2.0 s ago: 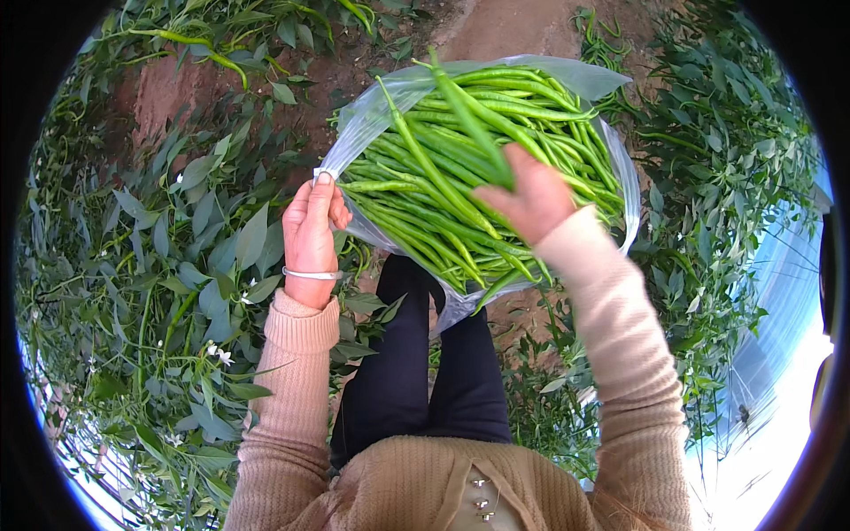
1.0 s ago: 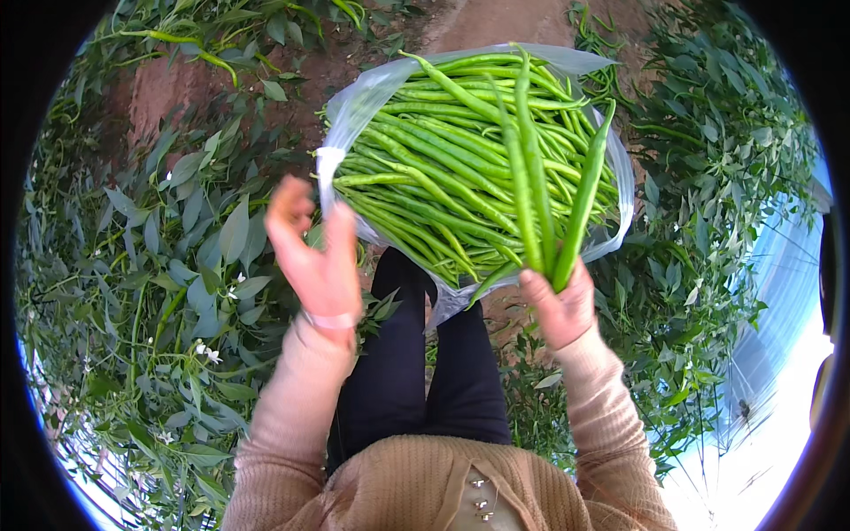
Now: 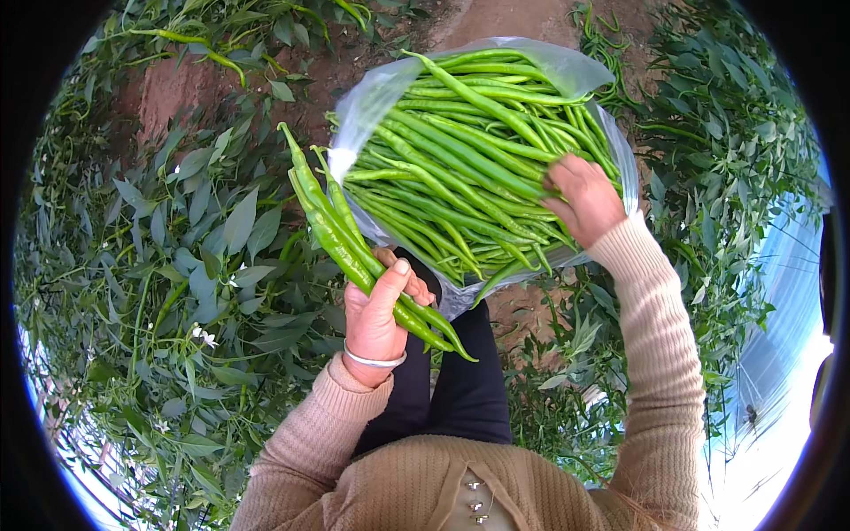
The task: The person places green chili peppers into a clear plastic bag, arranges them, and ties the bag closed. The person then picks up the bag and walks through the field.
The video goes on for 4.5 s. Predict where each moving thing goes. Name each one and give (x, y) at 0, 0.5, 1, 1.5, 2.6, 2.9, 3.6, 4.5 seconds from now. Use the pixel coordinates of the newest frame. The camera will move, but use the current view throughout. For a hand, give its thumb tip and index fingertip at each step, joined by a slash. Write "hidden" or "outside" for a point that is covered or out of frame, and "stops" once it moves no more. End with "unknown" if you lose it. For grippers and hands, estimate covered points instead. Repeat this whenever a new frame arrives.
bunch of green chili peppers: (359, 255) (372, 253) (378, 249) (387, 236) (379, 247) (365, 246) (320, 200) (322, 210)
left hand: (398, 263)/(397, 262) (412, 264)/(410, 261) (417, 264)/(414, 262) (439, 270)/(428, 231) (431, 285)/(411, 238) (413, 277)/(401, 240) (339, 198)/(340, 187) (341, 215)/(326, 172)
right hand: (547, 206)/(549, 187) (487, 204)/(503, 171) (505, 197)/(521, 165) (460, 319)/(449, 268) (420, 237)/(414, 217) (429, 221)/(420, 205) (539, 215)/(532, 195) (524, 257)/(531, 225)

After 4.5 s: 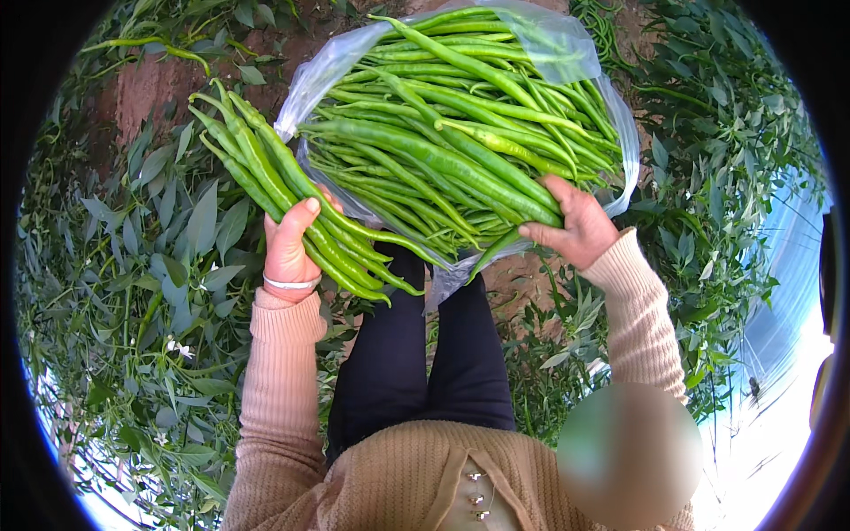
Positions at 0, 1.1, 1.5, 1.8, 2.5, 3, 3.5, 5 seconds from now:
bunch of green chili peppers: (295, 196) (320, 246) (313, 256) (303, 258) (304, 254) (306, 256) (338, 255) (340, 251)
left hand: (313, 201)/(297, 155) (348, 332)/(379, 203) (294, 283)/(385, 224) (301, 347)/(358, 215) (298, 330)/(348, 213) (299, 336)/(350, 220) (324, 326)/(374, 219) (321, 327)/(375, 225)
right hand: (518, 231)/(524, 195) (386, 365)/(416, 313) (490, 211)/(508, 195) (535, 215)/(545, 194) (527, 262)/(535, 236) (514, 216)/(525, 198) (488, 288)/(488, 272) (514, 189)/(517, 168)

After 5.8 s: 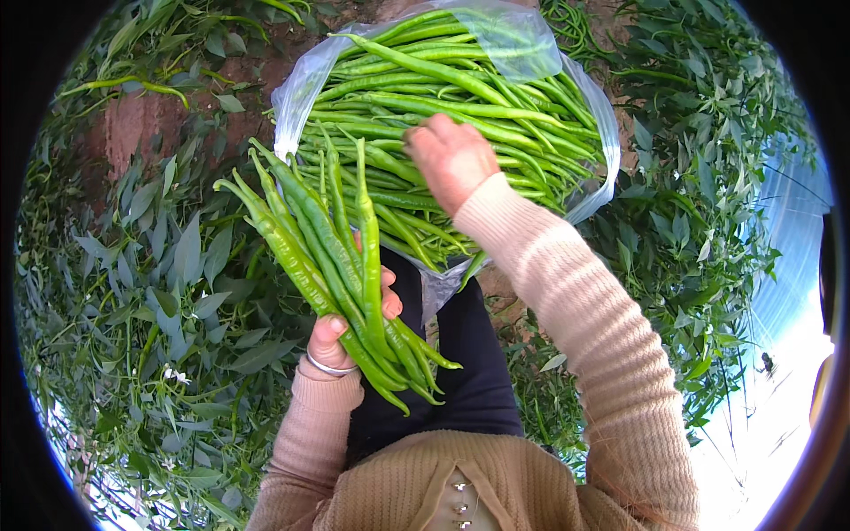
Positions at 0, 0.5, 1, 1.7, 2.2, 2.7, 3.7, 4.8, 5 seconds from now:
bunch of green chili peppers: (332, 272) (322, 274) (325, 272) (386, 230) (414, 179) (424, 170) (457, 172) stops
long green chili pepper: hidden hidden hidden hidden hidden hidden (522, 134) (606, 45) (599, 40)
left hand: (339, 324)/(360, 236) (327, 320)/(352, 236) (333, 319)/(353, 235) (431, 264)/(434, 213) (430, 201)/(443, 201) (455, 184)/(464, 194) (406, 222)/(413, 224) (389, 104)/(402, 76) (388, 79)/(408, 52)
right hand: (421, 151)/(419, 141) (472, 150)/(477, 147) (504, 155)/(505, 151) (454, 308)/(444, 209) (498, 173)/(483, 134) (504, 174)/(499, 134) (505, 158)/(503, 133) (610, 94)/(604, 90) (611, 89)/(603, 89)

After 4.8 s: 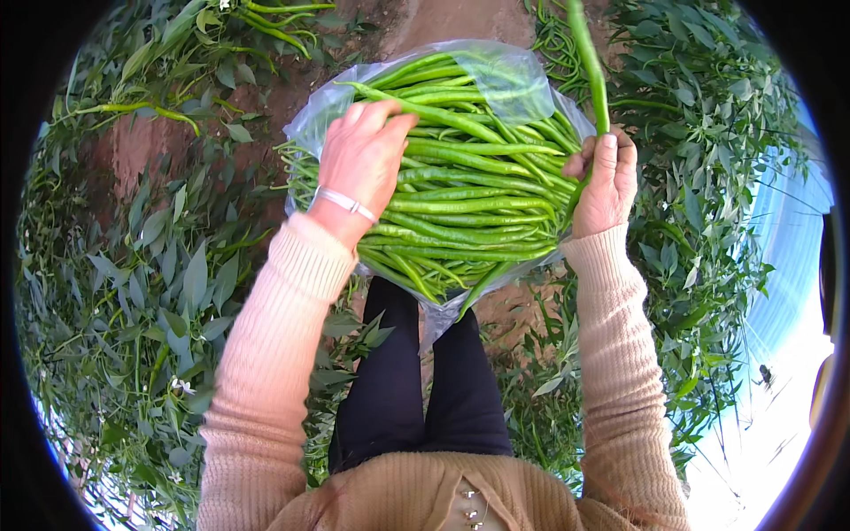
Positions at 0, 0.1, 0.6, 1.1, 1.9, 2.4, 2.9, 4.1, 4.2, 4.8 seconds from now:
long green chili pepper: (595, 86) (589, 81) (453, 114) hidden hidden hidden hidden hidden hidden hidden
left hand: (392, 147)/(405, 121) (392, 120)/(410, 95) (397, 160)/(410, 135) (416, 163)/(420, 112) (403, 147)/(402, 125) (404, 146)/(402, 129) (409, 116)/(408, 104) (396, 142)/(399, 129) (397, 143)/(400, 129) (416, 136)/(424, 119)
right hand: (598, 134)/(593, 130) (600, 130)/(592, 129) (491, 127)/(495, 111) (510, 89)/(537, 79) (524, 148)/(530, 133) (504, 146)/(510, 129) (548, 117)/(556, 103) (510, 167)/(510, 149) (509, 167)/(511, 149) (509, 172)/(511, 158)

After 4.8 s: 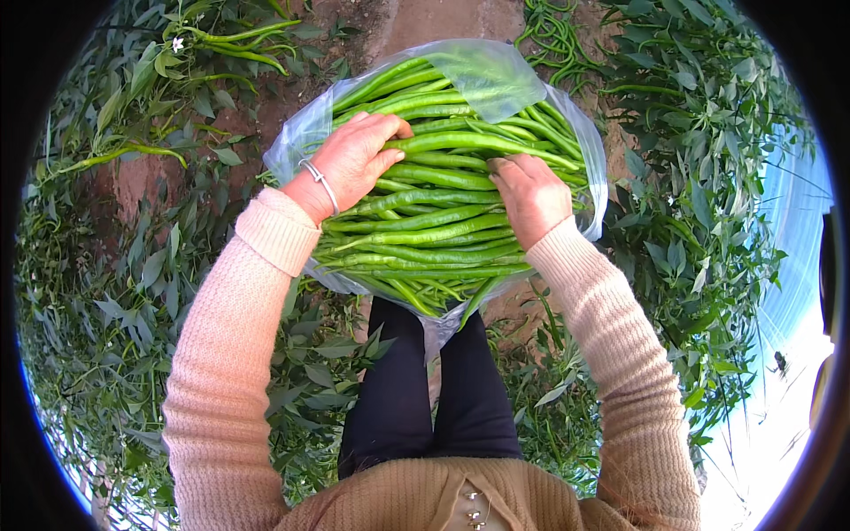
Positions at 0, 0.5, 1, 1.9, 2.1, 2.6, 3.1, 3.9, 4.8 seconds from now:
long green chili pepper: (485, 291) (485, 291) (485, 291) (476, 278) (481, 276) (537, 331) (533, 282) (466, 146) (485, 144)
left hand: (395, 153)/(401, 134) (375, 154)/(372, 142) (421, 290)/(456, 231) (417, 251)/(454, 189) (419, 246)/(459, 186) (419, 258)/(455, 193) (406, 270)/(425, 204) (404, 163)/(404, 155) (450, 172)/(448, 151)
right hand: (498, 180)/(499, 166) (518, 172)/(522, 145) (540, 254)/(546, 238) (465, 278)/(458, 289) (463, 276)/(454, 277) (514, 396)/(505, 393) (570, 381)/(569, 363) (548, 172)/(549, 156) (543, 163)/(549, 145)

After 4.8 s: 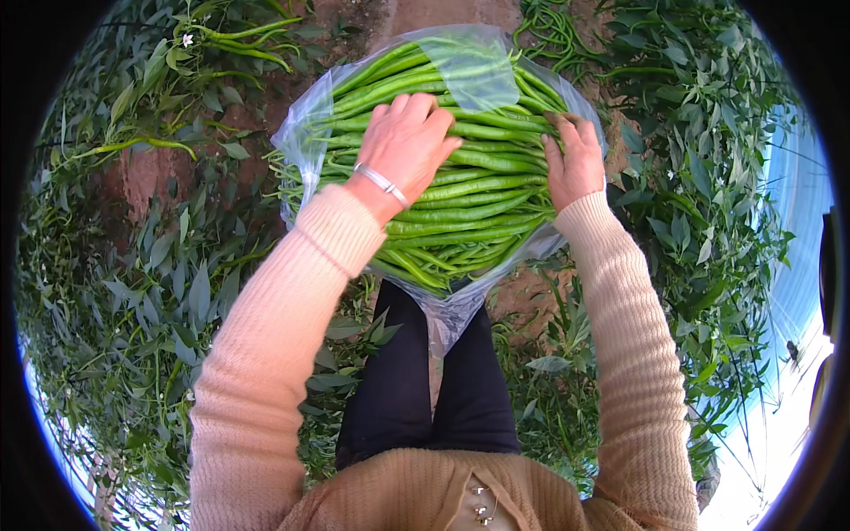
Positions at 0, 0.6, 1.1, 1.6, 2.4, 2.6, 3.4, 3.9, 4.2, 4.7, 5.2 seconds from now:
long green chili pepper: (478, 121) (453, 119) hidden hidden hidden hidden hidden hidden hidden hidden hidden
left hand: (445, 149)/(442, 129) (403, 148)/(395, 135) (417, 159)/(408, 122) (419, 172)/(411, 117) (435, 175)/(415, 121) (431, 173)/(413, 118) (425, 163)/(407, 114) unknown
right hand: (537, 139)/(543, 121) (511, 153)/(510, 131) (462, 163)/(475, 120) (420, 170)/(453, 116) (440, 172)/(470, 120) (435, 169)/(466, 117) (608, 183)/(610, 180) (612, 144)/(610, 148) (614, 132)/(609, 132) (592, 128)/(591, 126) (618, 138)/(599, 141)

